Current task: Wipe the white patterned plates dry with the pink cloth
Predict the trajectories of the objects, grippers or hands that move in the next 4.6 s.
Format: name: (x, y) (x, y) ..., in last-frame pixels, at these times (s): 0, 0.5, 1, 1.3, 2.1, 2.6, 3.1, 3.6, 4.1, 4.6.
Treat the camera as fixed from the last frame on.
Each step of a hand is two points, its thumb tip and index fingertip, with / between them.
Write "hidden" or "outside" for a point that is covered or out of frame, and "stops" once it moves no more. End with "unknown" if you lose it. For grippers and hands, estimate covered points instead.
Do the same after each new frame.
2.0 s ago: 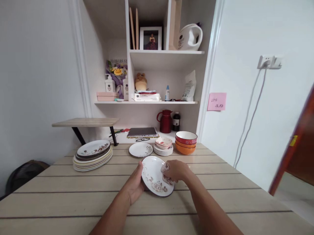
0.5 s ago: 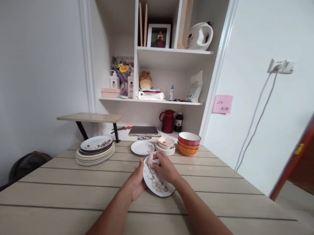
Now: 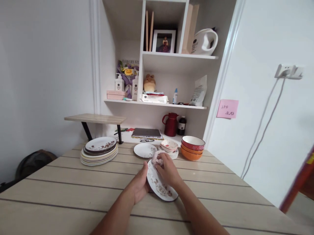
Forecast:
pink cloth: (157, 159) (166, 190) (162, 161) (151, 163) (164, 165) (153, 183) (170, 169) (150, 172) (170, 181) (158, 162)
left hand: (148, 161)/(158, 162) (148, 161)/(159, 162) (150, 162)/(154, 159) (144, 160)/(158, 161) (150, 163)/(155, 160) (147, 161)/(159, 162) (152, 163)/(155, 159) (146, 161)/(159, 162) (154, 167)/(152, 159) (150, 163)/(156, 161)
right hand: (158, 166)/(158, 161) (170, 198)/(163, 191) (164, 167)/(163, 163) (155, 179)/(149, 172) (167, 168)/(165, 158) (160, 189)/(148, 177) (173, 172)/(170, 163) (155, 184)/(146, 172) (172, 189)/(168, 176) (159, 169)/(156, 160)

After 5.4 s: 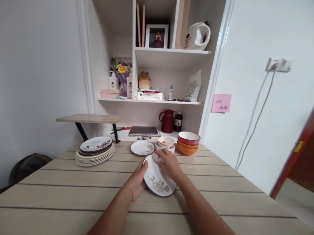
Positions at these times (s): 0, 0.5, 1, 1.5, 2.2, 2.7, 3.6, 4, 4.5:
white floral patterned plate: (159, 175) (157, 174) (159, 176) (158, 175) (158, 176) (158, 176) (158, 177) (156, 172) (150, 167)
pink cloth: (157, 158) (162, 199) (160, 165) (155, 185) (171, 185) (154, 160) (150, 160) (163, 159) (153, 170)
left hand: (149, 161)/(151, 157) (146, 160)/(152, 160) (142, 158)/(156, 160) (141, 158)/(156, 161) (146, 161)/(153, 159) (146, 160)/(155, 159) (145, 158)/(154, 158) (152, 170)/(149, 157) (147, 168)/(144, 156)
right hand: (159, 163)/(155, 155) (157, 198)/(157, 187) (160, 167)/(158, 158) (155, 186)/(150, 178) (169, 187)/(166, 179) (155, 164)/(153, 157) (151, 168)/(149, 155) (162, 161)/(163, 154) (159, 180)/(149, 166)

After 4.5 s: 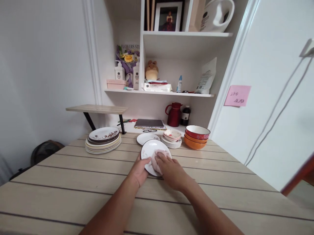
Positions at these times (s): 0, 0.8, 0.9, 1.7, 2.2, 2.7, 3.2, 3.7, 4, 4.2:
white floral patterned plate: (156, 158) (162, 163) (161, 162) (163, 164) (163, 163) (162, 162) (164, 164) (164, 162) (164, 165) (164, 165)
pink cloth: (158, 161) (166, 155) (164, 155) (166, 152) (161, 158) (170, 181) (165, 155) (156, 171) (163, 154) (170, 161)
left hand: (153, 158)/(150, 148) (157, 166)/(155, 149) (157, 166)/(155, 148) (158, 157)/(155, 148) (152, 150)/(157, 148) (150, 150)/(158, 150) (152, 149)/(160, 150) (151, 149)/(161, 151) (153, 149)/(160, 150) (154, 151)/(159, 150)
right hand: (165, 170)/(154, 157) (169, 151)/(168, 149) (167, 152)/(165, 149) (171, 157)/(167, 153) (162, 157)/(156, 148) (170, 180)/(166, 175) (167, 154)/(164, 146) (159, 170)/(153, 163) (164, 153)/(162, 143) (172, 159)/(170, 154)

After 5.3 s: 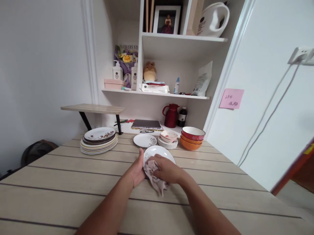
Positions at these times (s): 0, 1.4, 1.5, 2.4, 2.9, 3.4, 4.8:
white floral patterned plate: (159, 164) (159, 165) (159, 165) (159, 165) (159, 163) (153, 162) (153, 171)
pink cloth: (156, 176) (164, 171) (171, 171) (152, 174) (160, 170) (154, 169) (154, 160)
left hand: (144, 149)/(159, 154) (153, 154)/(157, 153) (153, 157)/(154, 153) (149, 152)/(157, 152) (155, 162)/(152, 150) (149, 160)/(149, 152) (147, 164)/(151, 155)
right hand: (157, 175)/(149, 168) (170, 177)/(159, 176) (171, 170)/(161, 165) (159, 173)/(156, 168) (168, 151)/(171, 140) (160, 159)/(155, 159) (160, 151)/(153, 156)

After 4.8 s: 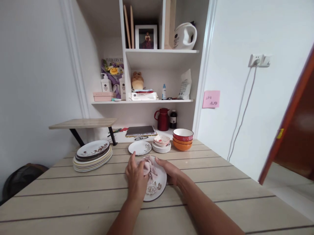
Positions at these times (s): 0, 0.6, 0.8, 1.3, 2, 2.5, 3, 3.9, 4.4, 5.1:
white floral patterned plate: (150, 178) (150, 180) (149, 179) (154, 160) (143, 179) (144, 182) (156, 156) (156, 184) (153, 189) (150, 165)
pink cloth: (150, 167) (153, 171) (147, 165) (155, 170) (152, 169) (141, 163) (139, 164) (136, 167) (139, 169) (134, 167)
left hand: (144, 172)/(147, 163) (144, 172)/(153, 165) (138, 170)/(143, 160) (148, 172)/(154, 163) (147, 169)/(149, 158) (135, 166)/(132, 155) unknown
right hand: (154, 158)/(149, 163) (153, 161)/(149, 163) (153, 160)/(150, 161) (162, 153)/(161, 151) (152, 157)/(145, 160) (147, 163)/(144, 163) (165, 149)/(163, 148) (157, 164)/(153, 162) (153, 165)/(150, 162) (160, 154)/(160, 147)

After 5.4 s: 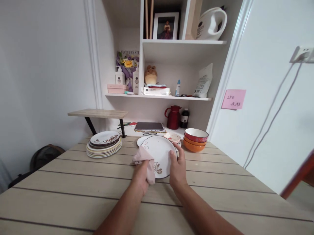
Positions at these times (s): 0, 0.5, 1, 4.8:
white floral patterned plate: (159, 157) (164, 157) (164, 162) (182, 141)
left hand: (152, 157)/(153, 156) (154, 160)/(152, 152) (155, 158)/(150, 151) (160, 171)/(158, 167)
right hand: (172, 151)/(174, 143) (172, 149)/(170, 141) (169, 151)/(168, 144) (183, 146)/(186, 144)

